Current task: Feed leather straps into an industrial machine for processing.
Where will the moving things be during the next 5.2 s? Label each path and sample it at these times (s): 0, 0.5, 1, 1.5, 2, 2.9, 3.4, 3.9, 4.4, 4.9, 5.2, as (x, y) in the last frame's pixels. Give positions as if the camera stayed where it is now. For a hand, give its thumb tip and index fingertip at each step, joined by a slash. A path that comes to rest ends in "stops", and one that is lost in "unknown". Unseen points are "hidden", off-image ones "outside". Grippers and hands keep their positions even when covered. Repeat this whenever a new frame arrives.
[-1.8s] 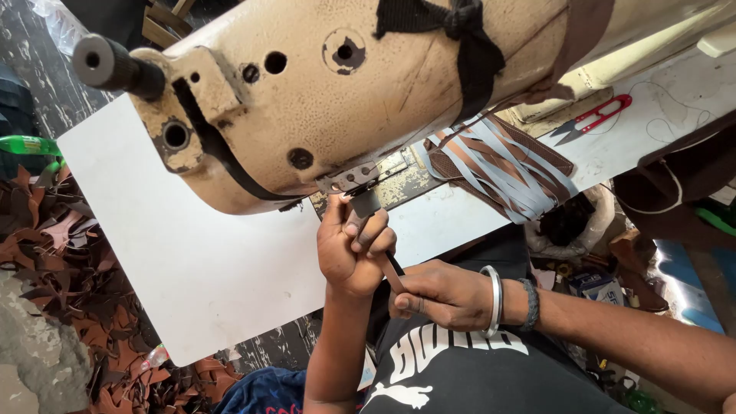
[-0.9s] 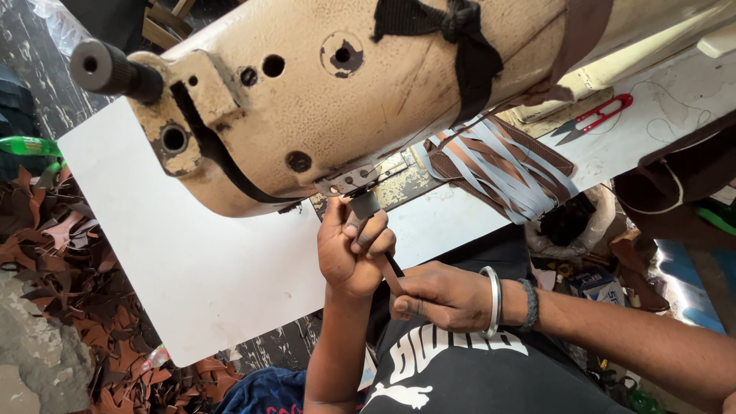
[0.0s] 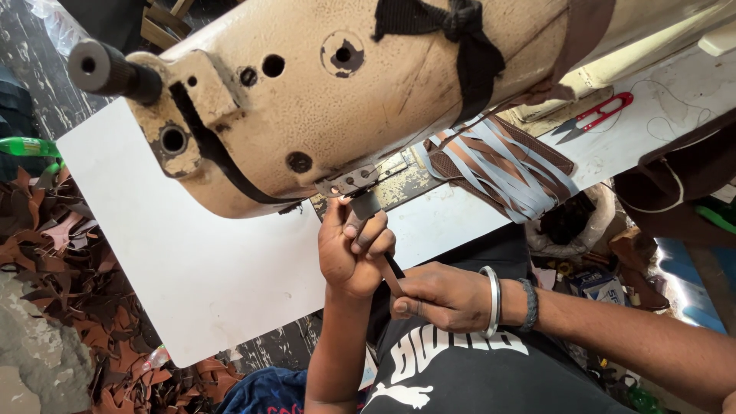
brown leather strap with grey backing: (389, 276) (355, 218) hidden hidden hidden hidden hidden hidden hidden hidden hidden
brown leather strap with grey backing: hidden hidden hidden hidden hidden (443, 268) (361, 249) (335, 251) (344, 258) (377, 262) (375, 253)
long black strip: (394, 267) (393, 268) (393, 269) (387, 235) (387, 235) (387, 235) (387, 235) (387, 235) (364, 222) (381, 249) (381, 249)
left hand: (333, 194)/(344, 204) (334, 194)/(344, 204) (334, 193)/(342, 204) (325, 200)/(325, 190) (277, 204)/(276, 189) (328, 247)/(358, 247) (372, 255)/(375, 238) (298, 259)/(293, 224) (302, 243)/(283, 253) (354, 221)/(344, 205) (352, 212)/(342, 199)
right hand: (397, 307)/(410, 313) (398, 313)/(411, 317) (398, 315)/(412, 315) (425, 228)/(427, 217) (478, 125)/(491, 131) (526, 287)/(533, 279) (381, 312)/(362, 233) (369, 269)/(357, 259) (376, 277)/(377, 272) (397, 302)/(395, 292) (393, 299)/(393, 291)

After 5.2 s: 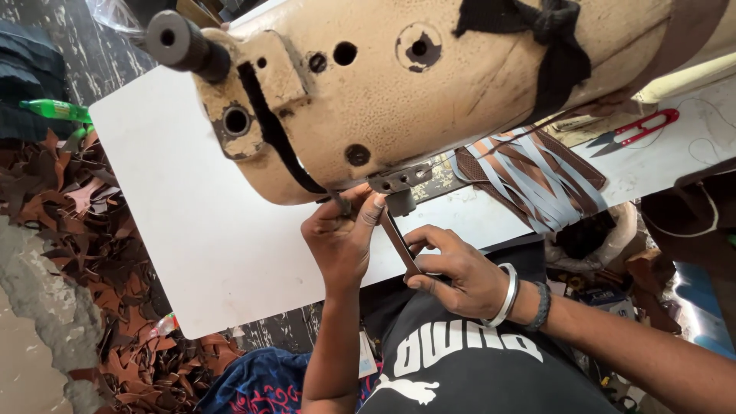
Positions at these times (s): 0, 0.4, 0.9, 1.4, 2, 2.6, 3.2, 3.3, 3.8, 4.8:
brown leather strap with grey backing: (397, 243) (393, 235) (394, 234) (393, 239) (411, 265) (409, 268) (412, 269) stops
long black strip: (403, 239) (400, 242) (402, 241) hidden hidden (416, 265) stops
left hand: (376, 199)/(368, 186) (363, 196)/(357, 187) (396, 234)/(406, 224) (351, 180)/(382, 187) (359, 183)/(366, 200) (362, 184)/(364, 207) (359, 182)/(369, 198) (363, 184)/(369, 201) (364, 183)/(369, 200) (353, 183)/(368, 203)
right hand: (412, 290)/(412, 281) (411, 285)/(412, 283) (413, 282)/(412, 277) (416, 303)/(428, 317) (418, 294)/(422, 308) (414, 300)/(422, 314) (415, 300)/(424, 317) (415, 301)/(423, 319) (415, 303)/(421, 319) (417, 310)/(428, 320)

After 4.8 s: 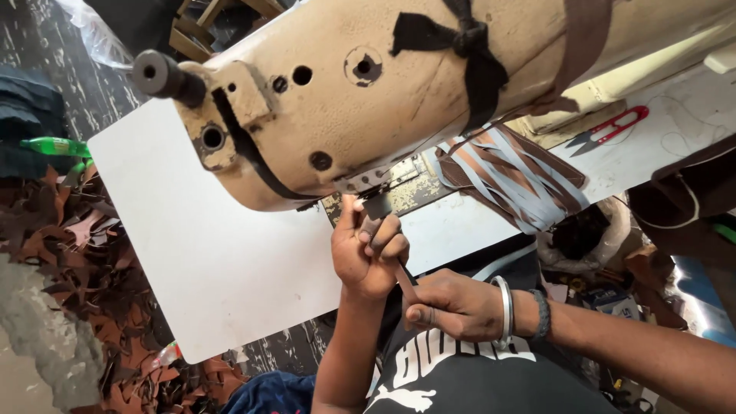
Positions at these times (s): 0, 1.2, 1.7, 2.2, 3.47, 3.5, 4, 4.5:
long black strip: (409, 275) (412, 276) (418, 273) (429, 266) (426, 253) stops
left hand: (343, 195)/(357, 214) (344, 192)/(359, 209) (345, 194)/(358, 211) (349, 198)/(371, 197) (357, 201)/(370, 203) (356, 201)/(372, 197) (357, 201)/(368, 218) (362, 197)/(376, 210)
right hand: (409, 316)/(421, 325) (411, 317)/(424, 329) (408, 316)/(423, 329) (408, 320)/(426, 324) (408, 308)/(424, 319) (407, 307)/(422, 319) (407, 300)/(422, 316) (412, 306)/(424, 316)

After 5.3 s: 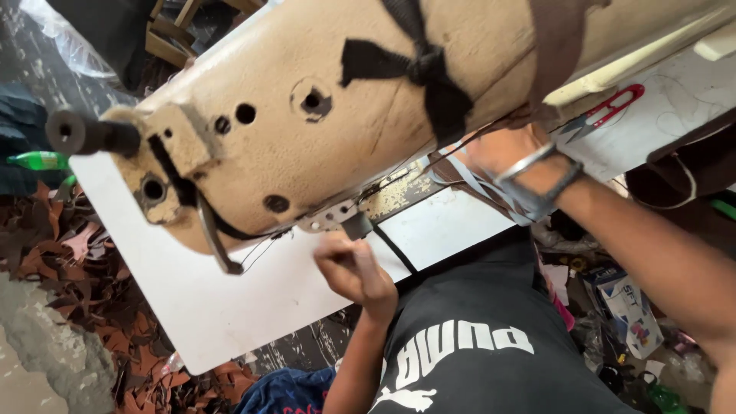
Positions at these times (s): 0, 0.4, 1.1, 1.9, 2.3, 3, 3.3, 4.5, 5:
brown leather strap with grey backing: (466, 173) (451, 226) (403, 235) (376, 250) (379, 262) (380, 255) (374, 248) (371, 229) (367, 230)
long black strip: (394, 250) (394, 250) (394, 250) (354, 247) (371, 263) (376, 270) (375, 267) (349, 272) (341, 280)
left hand: (357, 243)/(347, 244) (429, 216)/(455, 215) (339, 258)/(346, 237) (349, 237)/(318, 222) (358, 233)/(350, 221) (356, 217)/(345, 205) (331, 231)/(313, 226) (298, 293)/(296, 279) (282, 326)/(284, 309)
right hand: (457, 148)/(479, 160) (484, 260)/(484, 266) (466, 279)/(441, 249) (388, 261)/(381, 263) (400, 296)/(400, 300) (399, 294)/(404, 303) (397, 292)/(403, 302) (398, 281)/(403, 295) (394, 282)/(396, 296)

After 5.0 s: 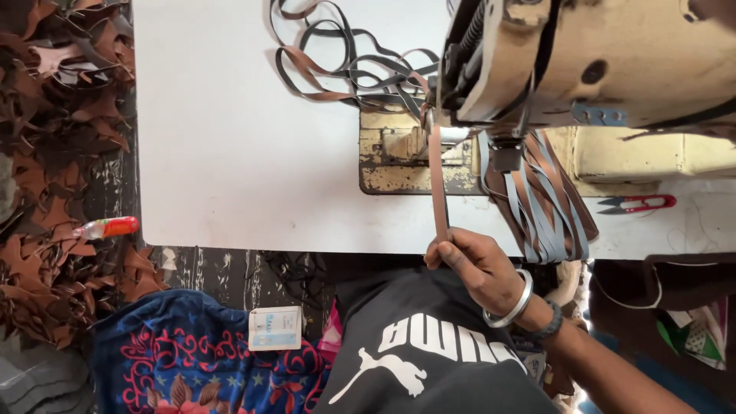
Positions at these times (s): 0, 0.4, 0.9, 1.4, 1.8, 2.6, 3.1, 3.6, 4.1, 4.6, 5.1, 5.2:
brown leather strap with grey backing: (437, 187) (441, 192) (440, 208) (444, 228) (447, 196) (449, 233) stops
long black strip: (446, 212) (450, 217) (448, 220) (452, 220) (456, 221) (456, 240) hidden hidden hidden hidden hidden hidden
left hand: (290, 242)/(299, 227) (294, 216)/(310, 204) (281, 223)/(299, 213) (262, 146)/(305, 148) (320, 119)/(359, 139) (429, 150)/(444, 172) stops
right hand: (442, 246)/(431, 261) (447, 252)/(437, 268) (445, 255)/(434, 274) (446, 258)/(434, 274) (453, 258)/(439, 273) (451, 267)/(437, 284) (449, 263)/(431, 281) stops

